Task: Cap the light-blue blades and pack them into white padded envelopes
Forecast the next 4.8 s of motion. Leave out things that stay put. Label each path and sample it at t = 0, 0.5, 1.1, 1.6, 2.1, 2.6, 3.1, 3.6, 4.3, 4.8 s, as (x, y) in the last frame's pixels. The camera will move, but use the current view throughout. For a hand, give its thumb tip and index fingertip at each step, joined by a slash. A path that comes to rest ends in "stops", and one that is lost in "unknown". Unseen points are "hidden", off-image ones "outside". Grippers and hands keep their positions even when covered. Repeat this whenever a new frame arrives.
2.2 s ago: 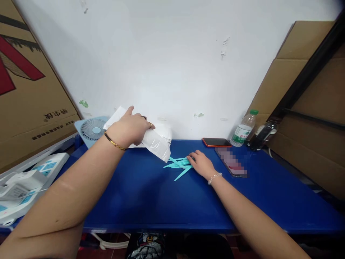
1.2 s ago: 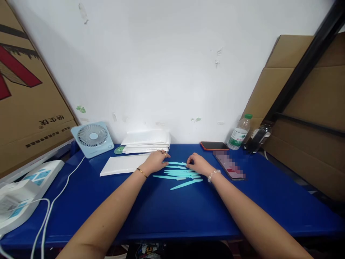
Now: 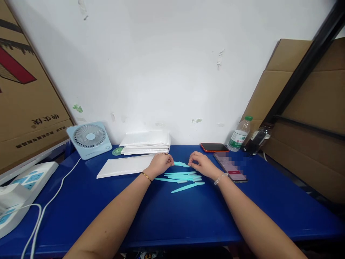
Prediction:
left hand: (174, 164)/(172, 165) (172, 164)/(171, 161) (175, 168)/(172, 169) (176, 173)/(174, 169) (172, 166)/(169, 167) (178, 180)/(175, 178) (173, 168)/(170, 169) (172, 167)/(170, 165) (173, 168)/(173, 162) (178, 175)/(175, 175)
right hand: (188, 165)/(189, 166) (192, 167)/(193, 167) (192, 169)/(194, 168) (194, 177)/(194, 176) (196, 166)/(197, 168) (197, 183)/(198, 181) (195, 176)/(194, 173) (197, 176)/(198, 174) (197, 167)/(198, 166) (187, 174)/(192, 179)

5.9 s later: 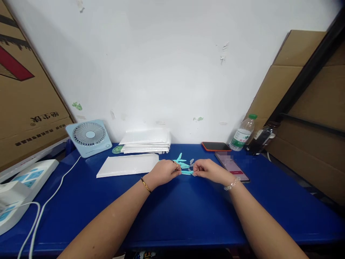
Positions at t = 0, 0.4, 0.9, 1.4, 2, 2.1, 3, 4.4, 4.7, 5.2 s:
left hand: (181, 172)/(179, 173) (174, 162)/(172, 166) (173, 161)/(172, 165) (173, 160)/(172, 166) (177, 172)/(178, 170) (178, 171)/(177, 170) (178, 161)/(177, 166) (174, 163)/(174, 165) (174, 163)/(174, 165) (179, 173)/(178, 175)
right hand: (195, 174)/(196, 174) (198, 167)/(199, 167) (194, 173)/(195, 175) (195, 161)/(195, 163) (199, 169)/(198, 169) (198, 171)/(198, 172) (196, 155)/(197, 157) (198, 166)/(197, 168) (195, 164)/(193, 165) (192, 173)/(191, 174)

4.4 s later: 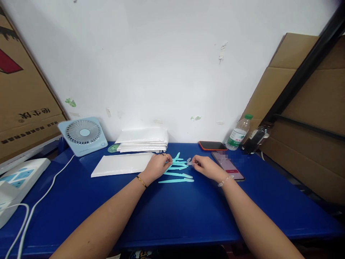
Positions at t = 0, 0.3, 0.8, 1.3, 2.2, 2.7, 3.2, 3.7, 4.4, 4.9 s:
left hand: (171, 162)/(171, 164) (171, 162)/(171, 164) (176, 172)/(175, 174) (173, 170)/(172, 170) (174, 162)/(173, 164) (175, 162)/(174, 164) (176, 167)/(176, 167) (172, 165)/(171, 164) stops
right hand: (194, 165)/(194, 167) (192, 163)/(189, 164) (189, 172)/(188, 173) (199, 165)/(200, 165) (193, 154)/(193, 156) (191, 155)/(192, 157) (197, 157)/(198, 158) (194, 162)/(195, 163) (193, 154)/(193, 157) (191, 155)/(193, 160)

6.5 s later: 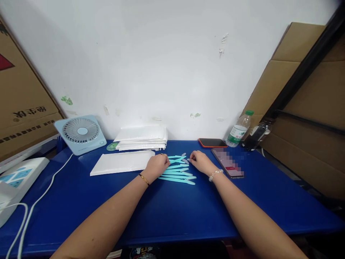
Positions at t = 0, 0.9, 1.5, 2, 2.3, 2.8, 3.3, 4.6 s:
left hand: (169, 163)/(167, 165) (171, 161)/(171, 162) (171, 162)/(171, 161) (169, 159)/(168, 160) (171, 159)/(169, 161) (171, 159)/(169, 160) (172, 162)/(170, 162) (166, 156)/(168, 159)
right hand: (191, 160)/(191, 160) (195, 149)/(196, 153) (187, 159)/(187, 160) (191, 152)/(191, 152) (188, 154)/(188, 153) (191, 152)/(190, 151) (187, 156)/(184, 154) (192, 151)/(191, 153)

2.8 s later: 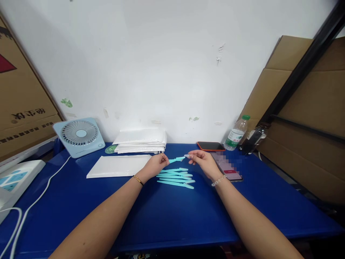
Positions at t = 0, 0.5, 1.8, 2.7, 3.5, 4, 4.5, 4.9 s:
bunch of light-blue blades: (176, 176) (176, 176) (176, 176) (179, 176) (181, 157) (182, 166) stops
left hand: (169, 162)/(168, 164) (170, 165)/(169, 165) (165, 159)/(166, 162) (176, 189)/(176, 165) (184, 163)/(185, 167) (187, 166)/(189, 175) (186, 165)/(189, 169) (186, 166)/(189, 169)
right hand: (190, 155)/(188, 155) (186, 160)/(183, 157) (191, 155)/(190, 156) (189, 163)/(187, 164) (201, 152)/(195, 139) (184, 161)/(183, 164) stops

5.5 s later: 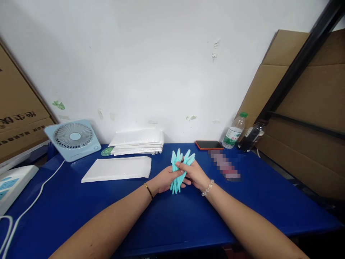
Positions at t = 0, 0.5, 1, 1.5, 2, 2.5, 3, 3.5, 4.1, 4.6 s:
white padded envelope: (118, 169) (118, 169) (116, 174) (143, 173) (142, 183) (138, 173) (148, 181) (185, 148) stops
bunch of light-blue blades: (180, 169) (187, 165) (196, 158) (205, 122) (161, 135) hidden hidden hidden hidden hidden
white padded envelope: (137, 137) (137, 137) (137, 137) (137, 137) (137, 137) (137, 137) (137, 137) (137, 137) (134, 137) (159, 155)
left hand: (187, 169)/(189, 172) (190, 182)/(187, 179) (139, 181)/(146, 161) (152, 161)/(159, 139) (156, 170)/(165, 150) (143, 158)/(164, 149) (170, 162)/(177, 165) (164, 156)/(169, 160) (152, 145)/(159, 147) (153, 145)/(149, 141)
right hand: (177, 163)/(179, 165) (182, 158)/(179, 161) (189, 153)/(190, 154) (202, 98)/(201, 108) (149, 127)/(151, 132) (159, 133)/(157, 133) (181, 145)/(178, 145) (202, 144)/(203, 146) (156, 140)/(154, 139) (184, 172)/(178, 158)

